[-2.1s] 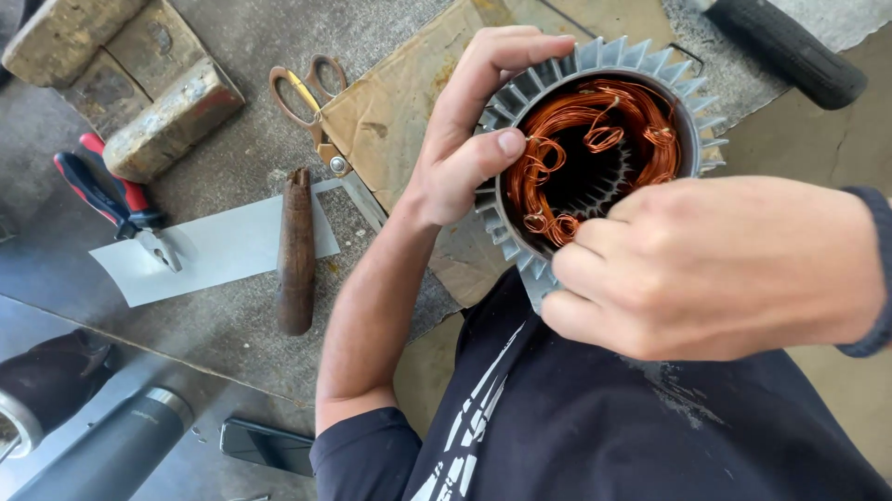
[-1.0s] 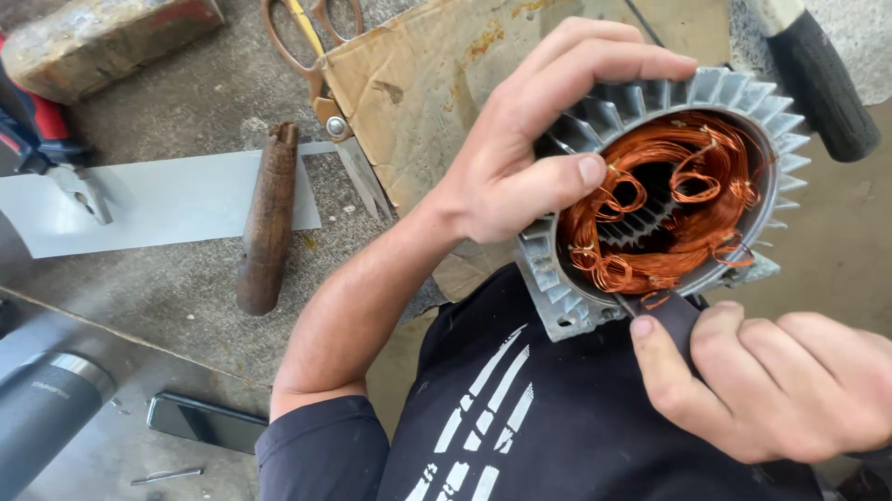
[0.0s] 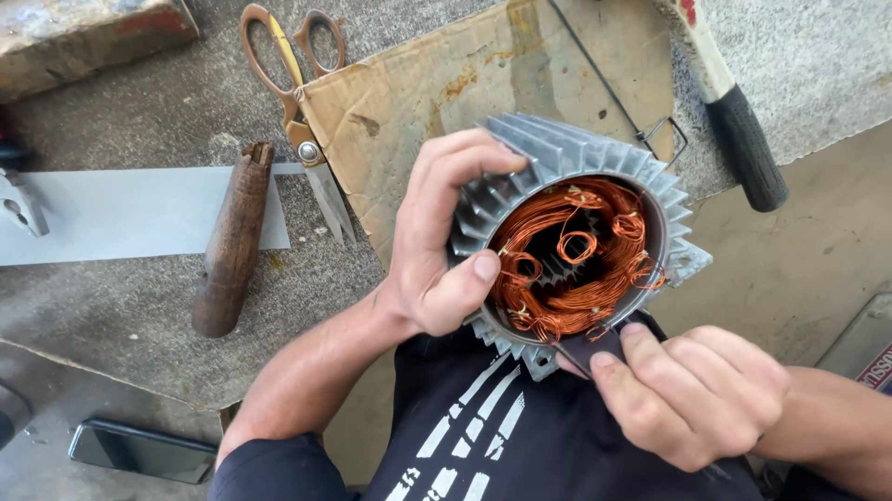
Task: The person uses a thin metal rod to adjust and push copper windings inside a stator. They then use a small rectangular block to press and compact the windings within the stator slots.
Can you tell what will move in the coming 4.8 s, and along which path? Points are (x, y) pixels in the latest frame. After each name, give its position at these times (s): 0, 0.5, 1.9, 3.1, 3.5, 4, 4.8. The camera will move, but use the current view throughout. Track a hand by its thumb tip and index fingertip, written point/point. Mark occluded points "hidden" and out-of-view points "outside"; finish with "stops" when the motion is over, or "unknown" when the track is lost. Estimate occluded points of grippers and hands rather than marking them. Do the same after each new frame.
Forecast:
finned motor stator with copper windings: (574, 248) (557, 247) (528, 255) (535, 257) (530, 259) (536, 265) (538, 266)
flat dark winding tool: (596, 348) (633, 312) (646, 287) (637, 257) hidden hidden hidden
left hand: (485, 260)/(509, 167) (482, 257)/(509, 162) (536, 202)/(599, 149) (524, 197)/(597, 141) (531, 202)/(600, 147) (531, 202)/(607, 146) (538, 198)/(607, 147)
right hand: (578, 365)/(611, 357) (625, 334)/(678, 332) (794, 476)/(702, 369) outside/(707, 342) (726, 364)/(730, 344) (743, 382)/(759, 328) (692, 385)/(749, 296)

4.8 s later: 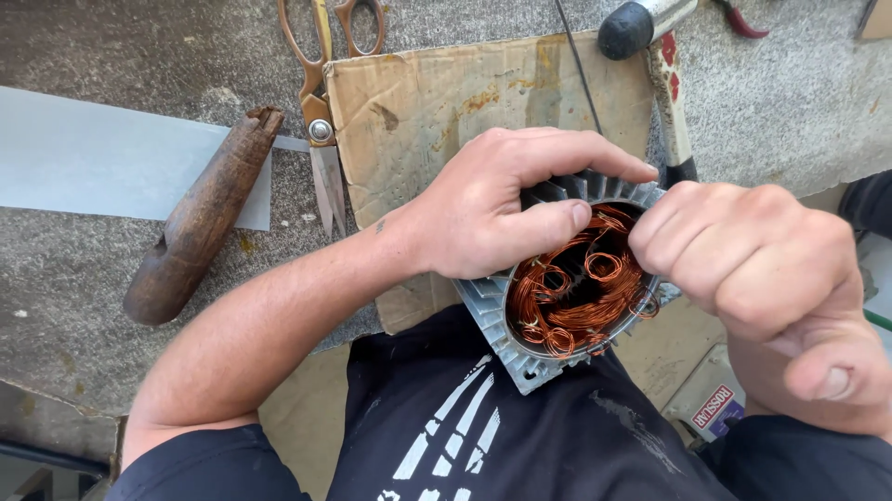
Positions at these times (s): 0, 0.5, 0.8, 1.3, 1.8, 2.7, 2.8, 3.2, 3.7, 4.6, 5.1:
finned motor stator with copper windings: (569, 276) (566, 276) (555, 279) (545, 280) (544, 279) (535, 287) (523, 290) (532, 289) (601, 296) (548, 298) (510, 300)
flat dark winding tool: hidden hidden hidden hidden (667, 329) hidden hidden hidden (769, 249) (589, 277) hidden
left hand: (584, 213)/(646, 178) (560, 196)/(638, 176) (557, 197)/(632, 160) (554, 189)/(627, 157) (558, 186)/(621, 173) (550, 186)/(616, 178) (553, 185)/(620, 182) (559, 182)/(621, 175) (544, 233)/(537, 266) (488, 249)/(504, 219) (472, 250)/(536, 169)
right hand: (797, 377)/(779, 315) (787, 375)/(775, 304) (740, 396)/(756, 300) (722, 404)/(729, 300) (860, 396)/(696, 323) (640, 435)/(686, 332) (623, 460)/(664, 342) (683, 441)/(716, 348) outside outside/(792, 363) (631, 446)/(652, 339)

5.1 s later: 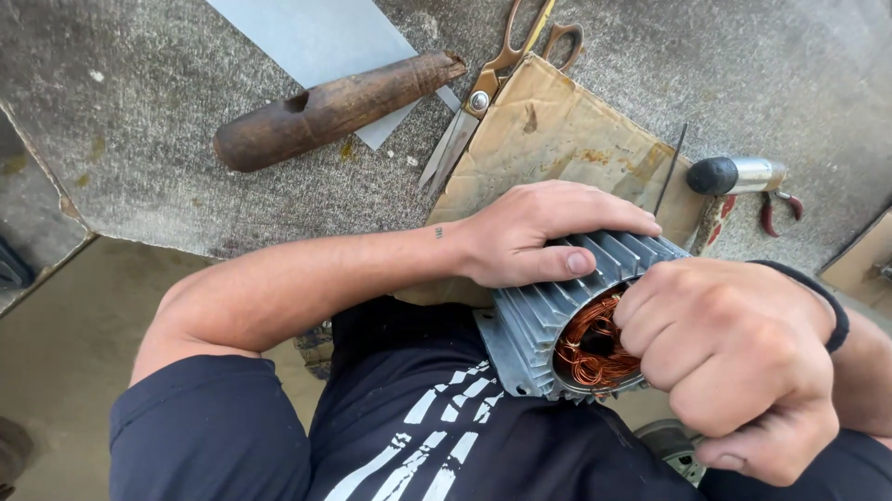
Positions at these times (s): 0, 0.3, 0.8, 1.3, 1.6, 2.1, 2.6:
finned motor stator with copper windings: (585, 317) (580, 321) (571, 314) (583, 308) (631, 325) (703, 337) (673, 332)
flat dark winding tool: hidden hidden hidden hidden (764, 350) (761, 415) (732, 391)
left hand: (597, 261)/(653, 231) (596, 266)/(645, 240) (600, 259)/(647, 233) (602, 261)/(649, 235) (609, 257)/(645, 231) (677, 320)/(697, 258) (676, 346)/(706, 320)
right hand: (705, 455)/(738, 387) (711, 470)/(740, 393) (687, 488)/(699, 409) (661, 498)/(663, 436) outside outside outside

